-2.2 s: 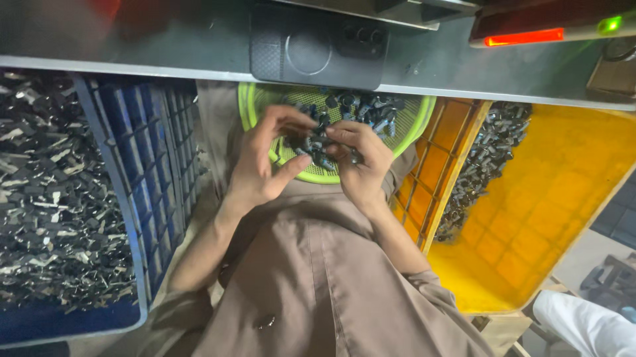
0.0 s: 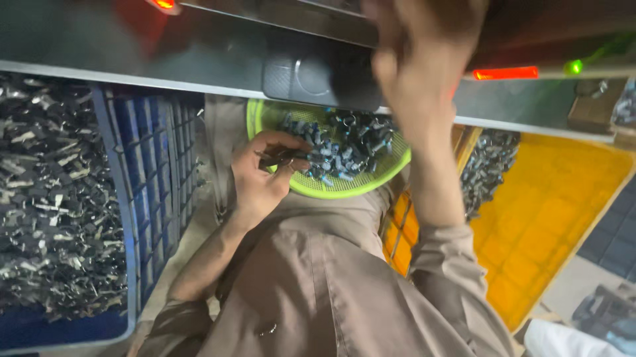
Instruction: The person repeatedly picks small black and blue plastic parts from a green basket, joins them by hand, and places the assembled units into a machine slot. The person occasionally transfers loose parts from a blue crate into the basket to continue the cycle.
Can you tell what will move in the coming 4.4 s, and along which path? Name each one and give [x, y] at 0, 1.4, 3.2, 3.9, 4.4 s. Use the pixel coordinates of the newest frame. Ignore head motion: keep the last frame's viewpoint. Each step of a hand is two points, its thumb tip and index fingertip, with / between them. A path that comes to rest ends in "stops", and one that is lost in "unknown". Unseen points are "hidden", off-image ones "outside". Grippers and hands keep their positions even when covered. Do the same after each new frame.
small black and blue plastic part: [288, 156] [312, 161] hidden hidden hidden
left hand: [299, 160]/[292, 144] [245, 181]/[232, 171] [339, 105]/[345, 95] [319, 147]/[319, 145] [324, 166]/[319, 156]
right hand: [383, 19]/[384, 4] [314, 170]/[324, 149] unknown

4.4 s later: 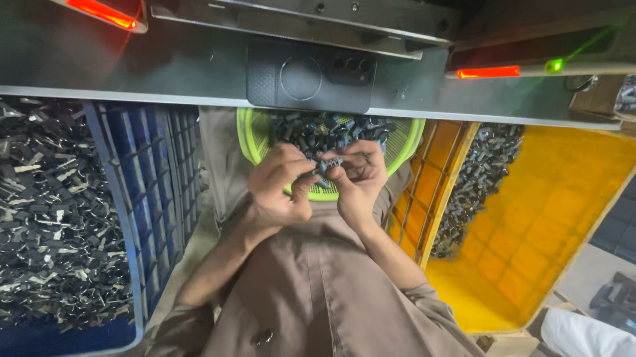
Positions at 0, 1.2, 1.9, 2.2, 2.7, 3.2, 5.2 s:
small black and blue plastic part: hidden hidden [318, 165] [326, 154] hidden hidden hidden
left hand: [317, 171]/[311, 161] [260, 184]/[271, 190] [293, 176]/[298, 166] [228, 217]/[225, 204] [333, 124]/[325, 112] [339, 143]/[337, 126] [251, 182]/[267, 173]
right hand: [331, 166]/[346, 157] [346, 73]/[337, 43] [323, 166]/[341, 155] [327, 155]/[338, 147] outside unknown

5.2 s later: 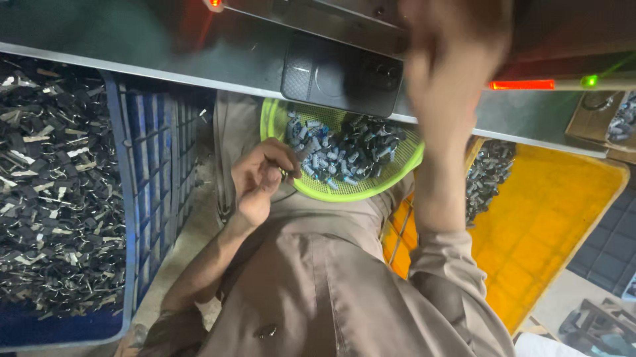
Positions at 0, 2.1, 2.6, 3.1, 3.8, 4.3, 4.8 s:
left hand: [274, 173]/[287, 168] [358, 134]/[365, 120] [328, 155]/[322, 148] [334, 159]/[328, 153] [326, 162]/[320, 158] [368, 131]/[384, 116] [320, 178]/[335, 172]

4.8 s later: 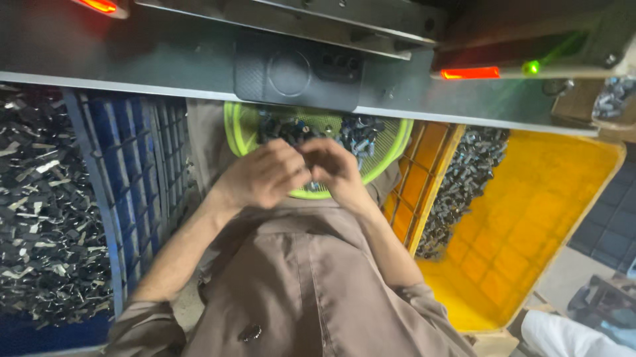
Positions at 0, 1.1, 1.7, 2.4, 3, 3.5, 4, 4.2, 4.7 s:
small black and blue plastic part: hidden hidden hidden [304, 168] [307, 154] hidden hidden hidden hidden
left hand: [296, 177]/[308, 170] [263, 171]/[261, 162] [255, 167]/[266, 173] [279, 172]/[277, 162] [105, 218]/[95, 236] [305, 171]/[305, 160] [333, 134]/[336, 129] [318, 147]/[324, 143] [278, 173]/[282, 146]
right hand: [312, 169]/[309, 150] [315, 139]/[326, 129] unknown

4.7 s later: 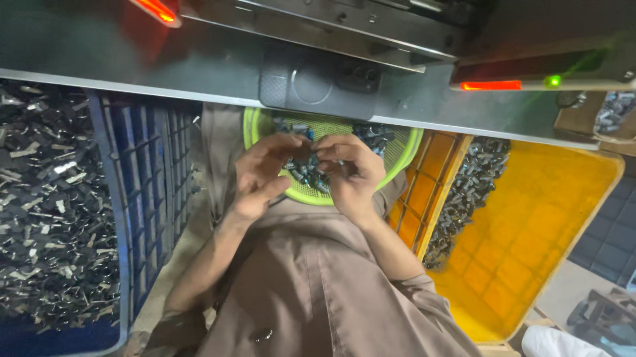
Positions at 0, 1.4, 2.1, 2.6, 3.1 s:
small black and blue plastic part: hidden hidden [330, 168] [347, 114] hidden
left hand: [295, 178]/[301, 152] [319, 154]/[324, 141] [302, 175]/[318, 167] [260, 161]/[265, 154] [279, 170]/[280, 173]
right hand: [326, 163]/[328, 158] [357, 81]/[350, 79] [329, 171]/[341, 160] [346, 109]/[370, 96] outside

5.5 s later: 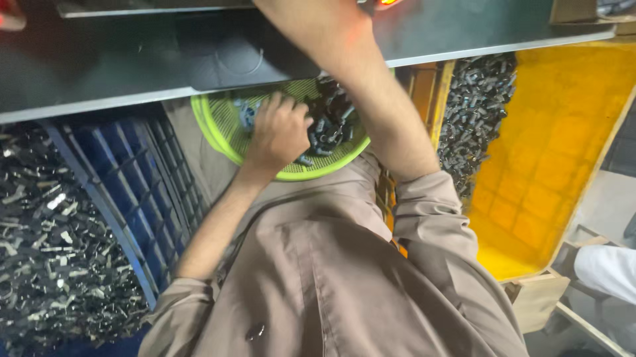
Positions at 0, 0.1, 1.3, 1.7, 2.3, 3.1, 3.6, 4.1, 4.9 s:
small black and blue plastic part: hidden hidden [309, 138] [311, 53] hidden hidden hidden hidden hidden
left hand: [311, 121]/[305, 113] [328, 128]/[327, 110] [296, 141]/[291, 135] [234, 160]/[234, 154] [185, 193]/[235, 173] [245, 172]/[244, 152] [282, 152]/[282, 136] [272, 120]/[272, 114] [271, 151]/[272, 136]

